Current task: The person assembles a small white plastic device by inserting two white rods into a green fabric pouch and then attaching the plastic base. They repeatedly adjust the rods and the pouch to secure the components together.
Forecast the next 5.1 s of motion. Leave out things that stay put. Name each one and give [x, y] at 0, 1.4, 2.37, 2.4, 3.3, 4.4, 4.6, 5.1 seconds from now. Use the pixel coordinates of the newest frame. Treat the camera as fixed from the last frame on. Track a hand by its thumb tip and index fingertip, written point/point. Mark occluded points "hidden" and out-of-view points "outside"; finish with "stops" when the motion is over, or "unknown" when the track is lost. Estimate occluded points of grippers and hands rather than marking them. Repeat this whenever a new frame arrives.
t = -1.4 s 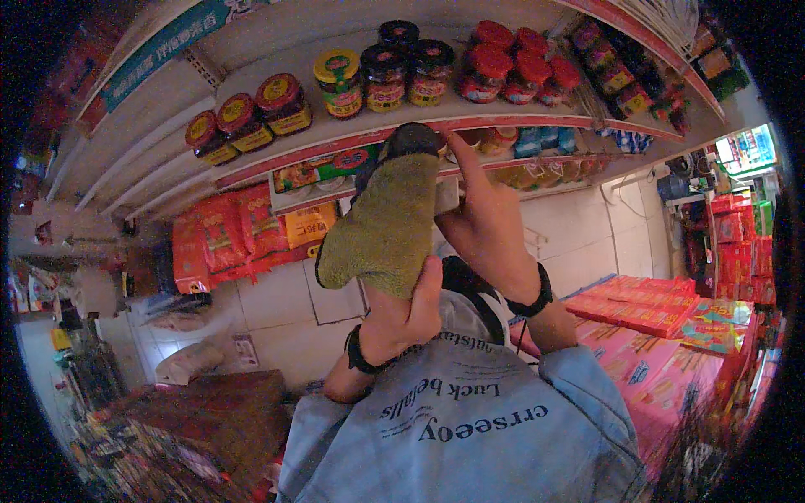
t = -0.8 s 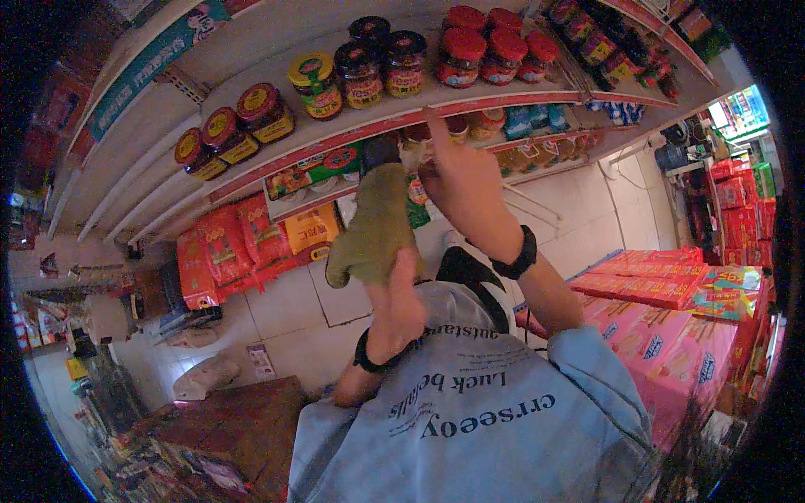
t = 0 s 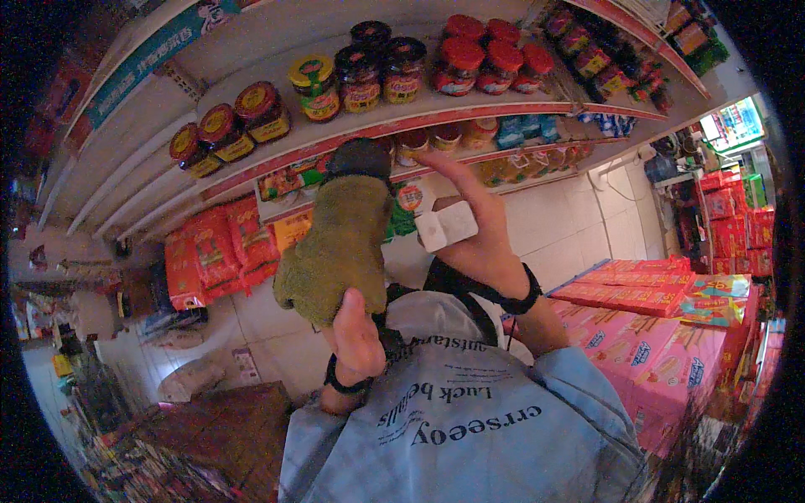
olive green cleaning cloth: [340, 239] [357, 233] [343, 225] [341, 228] [330, 254] [334, 267] [337, 267] [307, 275]
white double-rod display hook: [447, 226] [463, 247] [478, 194] [481, 192] [439, 183] [480, 211] [490, 215] [494, 244]
left hand: [323, 293]/[318, 260] [342, 268]/[355, 247] [328, 244]/[328, 218] [327, 246]/[327, 221] [311, 277]/[312, 256] [309, 284]/[312, 262] [308, 282]/[308, 262] [264, 294]/[273, 266]
right hand: [418, 225]/[429, 151] [445, 257]/[438, 165] [452, 196]/[449, 140] [455, 190]/[452, 137] [447, 182]/[455, 159] [497, 192]/[505, 181] [516, 189]/[524, 183] [576, 222]/[571, 228]

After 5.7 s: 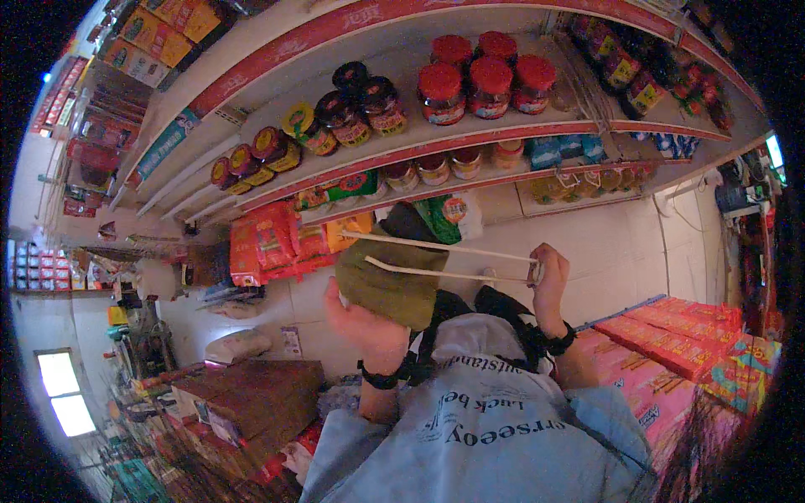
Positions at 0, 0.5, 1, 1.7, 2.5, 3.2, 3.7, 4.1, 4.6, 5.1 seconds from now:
olive green cleaning cloth: [392, 270] [443, 252] [453, 233] [447, 248] [436, 255] [439, 255] [437, 253] [439, 249] [450, 251] [461, 259]
white double-rod display hook: [453, 260] [499, 246] [478, 257] [495, 268] [485, 274] [491, 273] [486, 275] [483, 270] [560, 177] [568, 179]
left hand: [339, 283]/[348, 258] [394, 254]/[413, 227] [379, 246]/[416, 210] [402, 236]/[418, 219] [388, 235]/[405, 221] [392, 236]/[409, 219] [388, 234]/[408, 217] [389, 230]/[414, 214] [393, 237]/[420, 217] [410, 244]/[436, 228]
right hand: [546, 246]/[534, 256] [590, 249]/[578, 254] [548, 269]/[543, 281] [580, 259]/[561, 291] [564, 291]/[556, 309] [560, 300]/[573, 292] [550, 321]/[555, 304] [556, 297]/[555, 312] [599, 237]/[576, 273] [604, 232]/[572, 261]

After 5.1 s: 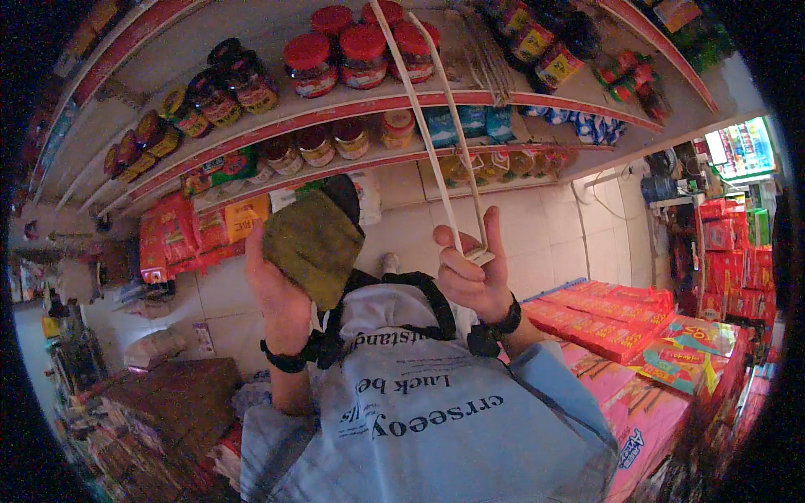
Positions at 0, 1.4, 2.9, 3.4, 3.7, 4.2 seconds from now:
olive green cleaning cloth: [314, 239] [301, 214] [263, 219] [261, 221] [290, 208] [290, 218]
white double-rod display hook: [440, 145] [374, 246] [357, 264] [400, 249] [401, 234] [371, 233]
left hand: [256, 224]/[288, 205] [236, 232]/[265, 195] [203, 221]/[229, 184] [188, 236]/[213, 196] [218, 217]/[252, 173] [254, 230]/[243, 183]
right hand: [490, 205]/[444, 237] [462, 310]/[447, 308] [452, 318]/[440, 316] [492, 271]/[467, 300] [463, 264]/[472, 302] [457, 301]/[434, 301]

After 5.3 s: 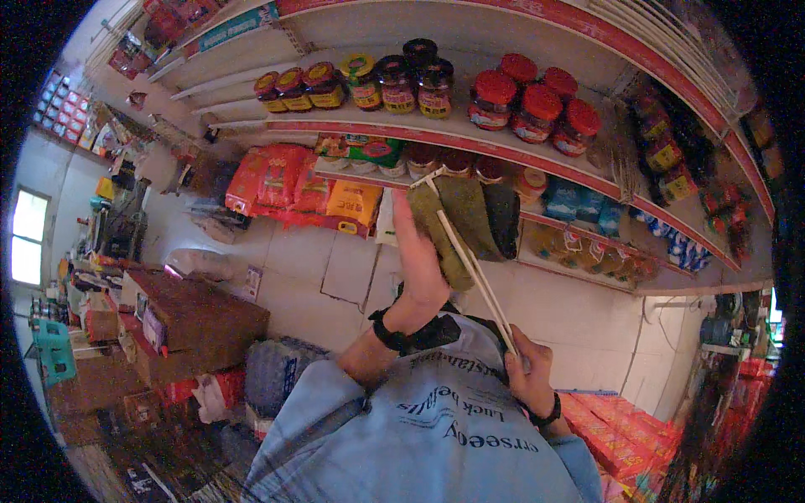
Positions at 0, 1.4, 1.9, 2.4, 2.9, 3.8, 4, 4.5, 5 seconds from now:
olive green cleaning cloth: [459, 224] [492, 255] [455, 212] [445, 193] [492, 245] [487, 259] [487, 260] [488, 266] [479, 273]
white double-rod display hook: [472, 264] [463, 217] [462, 239] [458, 243] [486, 208] [552, 263] [552, 264] [547, 277] [549, 282]
left hand: [389, 193]/[439, 176] [435, 221]/[474, 210] [404, 177]/[441, 167] [389, 159]/[433, 154] [467, 211]/[488, 229] [519, 284]/[511, 279] [516, 284]/[510, 280] [522, 297]/[516, 286] [504, 301]/[498, 293]
right hand: [507, 353]/[511, 324] [497, 319]/[494, 316] [504, 322]/[494, 327] [498, 321]/[491, 325] [500, 311]/[498, 308] [623, 212]/[584, 206] [624, 214]/[582, 209] [611, 220]/[594, 238] [633, 216]/[627, 250]

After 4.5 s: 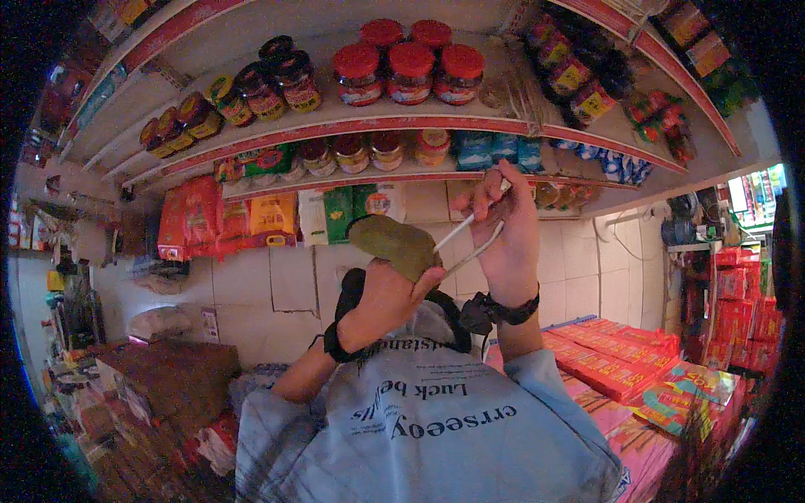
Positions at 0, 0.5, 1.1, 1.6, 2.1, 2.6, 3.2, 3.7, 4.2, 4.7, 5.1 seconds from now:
olive green cleaning cloth: [396, 246] [390, 256] [412, 270] [404, 276] [405, 276] [392, 274] [379, 268] [384, 270] [387, 272] [397, 260] [398, 268]
white double-rod display hook: [459, 241] [461, 246] [424, 261] [446, 248] [434, 243] [446, 241] [463, 249] [485, 277] [503, 285] [466, 261] [431, 243]
left hand: [441, 268]/[432, 258] [423, 277]/[417, 269] [412, 237]/[424, 261] [403, 244]/[417, 261] [412, 242]/[423, 265] [391, 248]/[402, 253] [363, 228]/[380, 232] [364, 233]/[384, 235] [368, 241]/[385, 236] [401, 264]/[412, 259] [407, 264]/[414, 261]
right hand: [513, 161]/[498, 186] [537, 151]/[540, 189] [492, 144]/[498, 161] [531, 141]/[535, 158] [493, 134]/[500, 159] [531, 136]/[531, 158] [572, 149]/[575, 189] [629, 205]/[611, 236] [644, 228]/[620, 252] [554, 145]/[565, 199] [465, 122]/[474, 152]

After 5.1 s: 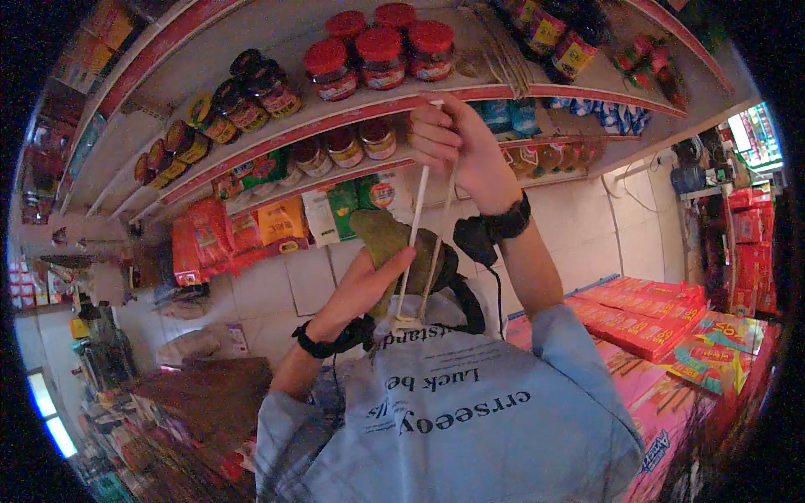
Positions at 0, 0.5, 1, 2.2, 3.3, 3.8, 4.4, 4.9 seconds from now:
olive green cleaning cloth: [400, 251] [371, 236] [381, 221] [380, 218] [377, 212] [387, 205] [400, 210] [364, 209]
white double-rod display hook: [428, 220] [362, 203] [350, 191] [371, 188] [366, 184] [371, 178] [414, 184] [353, 186]
left hand: [407, 245]/[415, 241] [366, 215]/[368, 209] [365, 207]/[358, 198] [337, 199]/[360, 182] [336, 186]/[360, 178] [338, 181]/[366, 172] [392, 183]/[394, 179] [318, 185]/[347, 171]
right hand: [439, 92]/[454, 120] [450, 154]/[457, 162] [416, 246]/[437, 212] [455, 224]/[441, 271] [446, 222]/[441, 269] [449, 215]/[431, 260] [443, 77]/[409, 84] [428, 249]/[440, 211]

